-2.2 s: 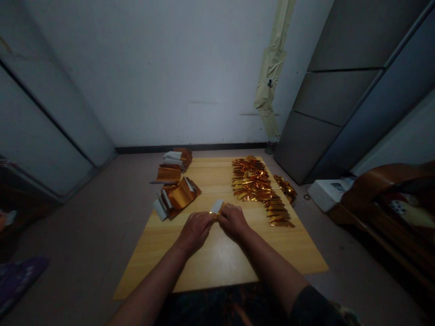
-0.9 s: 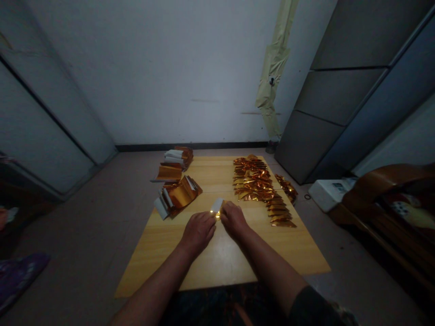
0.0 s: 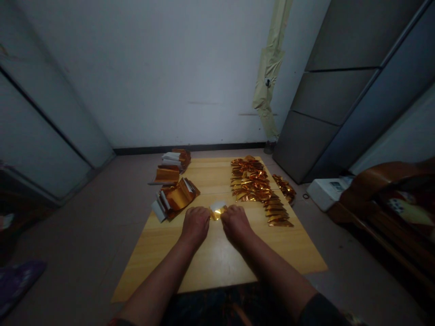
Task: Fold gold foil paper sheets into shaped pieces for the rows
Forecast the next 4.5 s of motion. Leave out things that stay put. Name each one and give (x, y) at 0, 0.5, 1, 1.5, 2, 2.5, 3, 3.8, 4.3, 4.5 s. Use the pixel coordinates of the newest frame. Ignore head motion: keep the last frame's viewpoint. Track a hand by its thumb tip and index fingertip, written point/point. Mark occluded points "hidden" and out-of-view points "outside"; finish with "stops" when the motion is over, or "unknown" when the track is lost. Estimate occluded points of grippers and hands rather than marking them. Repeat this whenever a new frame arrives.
right hand: (223, 221)/(222, 224) (218, 229)/(219, 231) (218, 226)/(218, 228) (219, 225)/(219, 226) (216, 227)/(218, 223) (218, 223)/(215, 223) (216, 222)/(216, 222) (221, 219)/(222, 222) (223, 223)/(222, 221) (223, 229)/(222, 224)

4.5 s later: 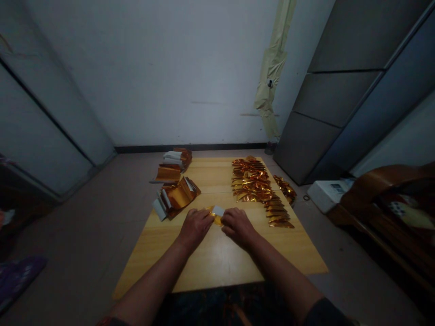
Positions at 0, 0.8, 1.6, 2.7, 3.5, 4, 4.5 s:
left hand: (213, 220)/(215, 219) (214, 218)/(214, 218) (210, 225)/(215, 225) (212, 230)/(219, 222) (209, 222)/(215, 222) stops
right hand: (224, 228)/(223, 223) (220, 222)/(219, 220) (222, 215)/(225, 220) (229, 218)/(223, 215) (222, 230)/(218, 229) (220, 226)/(217, 228) (218, 225)/(215, 226)

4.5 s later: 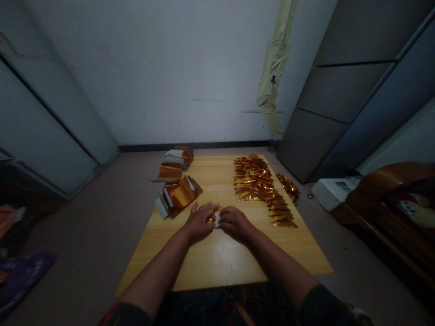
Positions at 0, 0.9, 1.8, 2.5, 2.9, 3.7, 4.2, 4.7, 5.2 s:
gold foil paper sheet: (217, 218) (216, 217) (220, 213) (220, 211) (222, 209) (222, 207) stops
left hand: (212, 224)/(221, 211) (217, 221)/(221, 210) (217, 216)/(218, 209) (216, 215)/(217, 214) (218, 213)/(215, 216) (213, 206)/(217, 205) stops
right hand: (220, 224)/(217, 225) (218, 218)/(218, 220) (221, 225)/(218, 224) (226, 220)/(225, 219) (225, 218)/(226, 216) (232, 208)/(228, 209) (231, 207)/(230, 206) stops

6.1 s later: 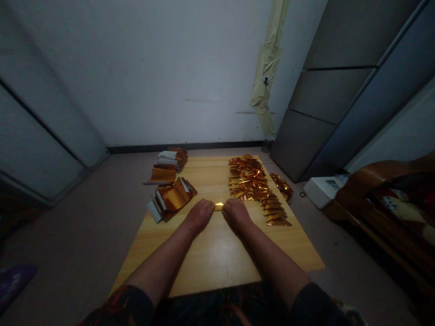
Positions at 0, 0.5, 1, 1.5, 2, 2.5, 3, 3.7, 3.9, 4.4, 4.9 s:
gold foil paper sheet: (219, 206) (216, 209) (218, 216) (218, 215) (214, 216) (213, 215) (214, 216) (220, 215) (220, 214) (222, 214) (218, 214)
left hand: (214, 209)/(215, 209) (211, 207)/(211, 209) (211, 211)/(213, 213) (215, 216)/(214, 219) (212, 221)/(216, 218) (211, 221)/(216, 218) (212, 221)/(216, 218) (219, 217)/(220, 218) (219, 218)/(220, 219) (218, 220)/(219, 221) (219, 222)/(221, 220)

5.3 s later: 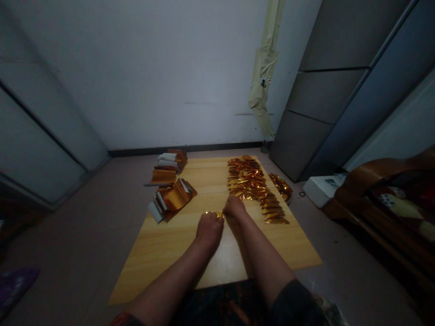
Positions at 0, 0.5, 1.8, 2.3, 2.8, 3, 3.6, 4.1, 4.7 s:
left hand: (219, 222)/(220, 222) (219, 222)/(220, 222) (217, 222)/(222, 218) (217, 222)/(222, 218) (216, 224)/(222, 218) (214, 226)/(221, 219) (209, 222)/(214, 221) (210, 224)/(216, 221) (212, 218)/(216, 211)
right hand: (225, 214)/(226, 207) (232, 209)/(230, 207) (223, 216)/(229, 207) (224, 218)/(228, 208) (224, 211)/(220, 209) (221, 215)/(215, 214) (215, 218)/(217, 214) (224, 216)/(221, 212) (224, 217)/(221, 215)

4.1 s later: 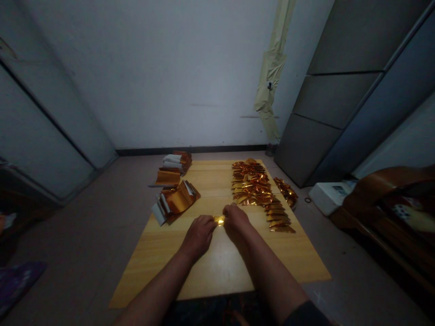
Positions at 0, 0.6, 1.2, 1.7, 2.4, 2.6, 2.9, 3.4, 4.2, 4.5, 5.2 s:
left hand: (213, 228)/(219, 225) (215, 222)/(219, 215) (217, 223)/(220, 218) (216, 224)/(220, 220) (215, 224)/(219, 223) (216, 223)/(219, 224) (218, 224)/(221, 220) (216, 223)/(219, 222) (213, 221)/(217, 215) (214, 221)/(218, 219) (217, 222)/(219, 222)
right hand: (227, 220)/(224, 216) (228, 221)/(225, 219) (224, 220)/(223, 219) (223, 223)/(223, 220) (225, 222)/(223, 225) (227, 225)/(226, 227) (225, 220)/(224, 223) (225, 216)/(225, 220) stops

